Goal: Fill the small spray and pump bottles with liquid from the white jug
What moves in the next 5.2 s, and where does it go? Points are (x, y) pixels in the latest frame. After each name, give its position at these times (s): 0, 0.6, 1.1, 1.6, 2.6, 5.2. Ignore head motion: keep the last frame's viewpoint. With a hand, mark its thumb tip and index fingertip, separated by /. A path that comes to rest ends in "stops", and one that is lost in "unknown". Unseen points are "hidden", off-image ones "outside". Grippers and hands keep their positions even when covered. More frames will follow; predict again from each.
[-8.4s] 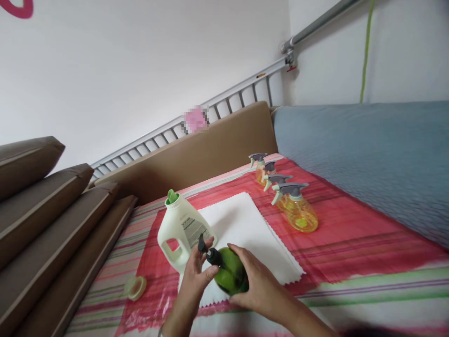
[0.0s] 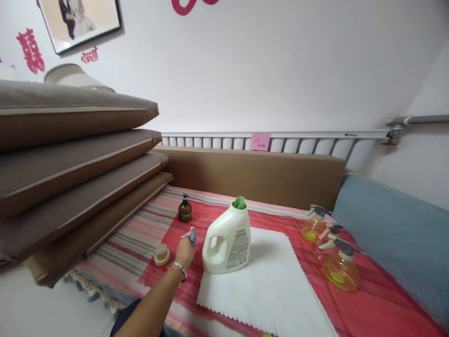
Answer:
white detergent jug: (229, 240) (231, 239) (247, 264) (250, 262) (251, 261) (244, 246)
clear yellow spray bottle: hidden hidden (354, 304) (330, 249) (324, 234) hidden
gray spray head with tube: (192, 236) (194, 241) (194, 241) (194, 241) (194, 241) (178, 212)
left hand: (197, 238)/(194, 238) (217, 237)/(218, 226) (225, 252)/(232, 249) (228, 250)/(234, 248) (230, 250)/(236, 247) (183, 217)/(183, 221)

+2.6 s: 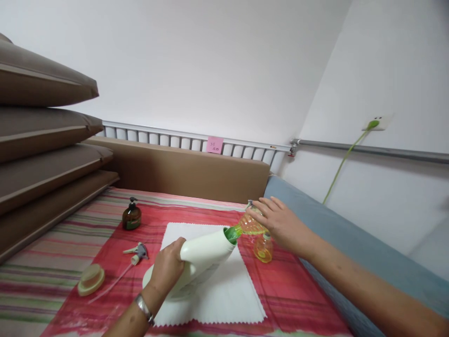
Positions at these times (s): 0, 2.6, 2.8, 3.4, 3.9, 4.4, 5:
white detergent jug: (198, 261) (194, 246) stops
clear yellow spray bottle: (253, 225) hidden outside (170, 326) (171, 308) (172, 312) (171, 330)
gray spray head with tube: (140, 252) (116, 222) (105, 211) (131, 231) (147, 252) (148, 257) (158, 255)
left hand: (178, 254)/(186, 250) (123, 226)/(123, 231) (112, 219)/(114, 220) (139, 243)/(140, 238) (153, 270)/(153, 255) (155, 276)/(157, 260) (153, 276)/(164, 266)

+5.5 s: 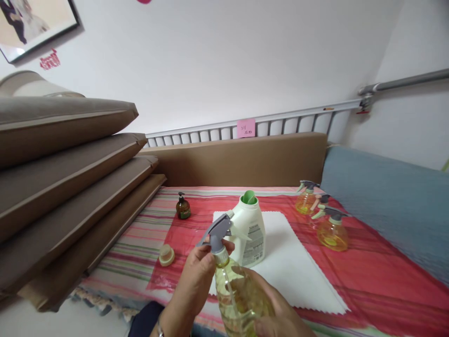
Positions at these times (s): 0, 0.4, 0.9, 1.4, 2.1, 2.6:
clear yellow spray bottle: (241, 299) (240, 301) (241, 303) (245, 304) (248, 305) (241, 288)
gray spray head with tube: (218, 232) (218, 234) (218, 238) (213, 240) (209, 236) (199, 236)
left hand: (214, 251)/(223, 244) (215, 249)/(219, 246) (219, 256)/(224, 236) (222, 251)/(230, 245) (227, 256)/(227, 243) (217, 248)/(216, 235)
right hand: (260, 326)/(232, 268) (258, 325)/(233, 270) (263, 331)/(234, 273) (271, 332)/(236, 270) (270, 288)/(232, 277) (266, 294)/(242, 278)

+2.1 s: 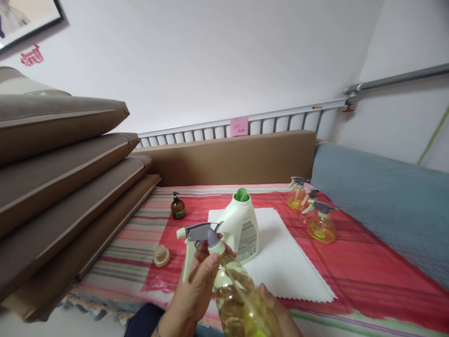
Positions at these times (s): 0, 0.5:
clear yellow spray bottle: (240, 301) (234, 284)
gray spray head with tube: (201, 235) (191, 236)
left hand: (218, 253)/(219, 241) (209, 246)/(208, 234)
right hand: (261, 282)/(224, 274) (258, 288)/(235, 274)

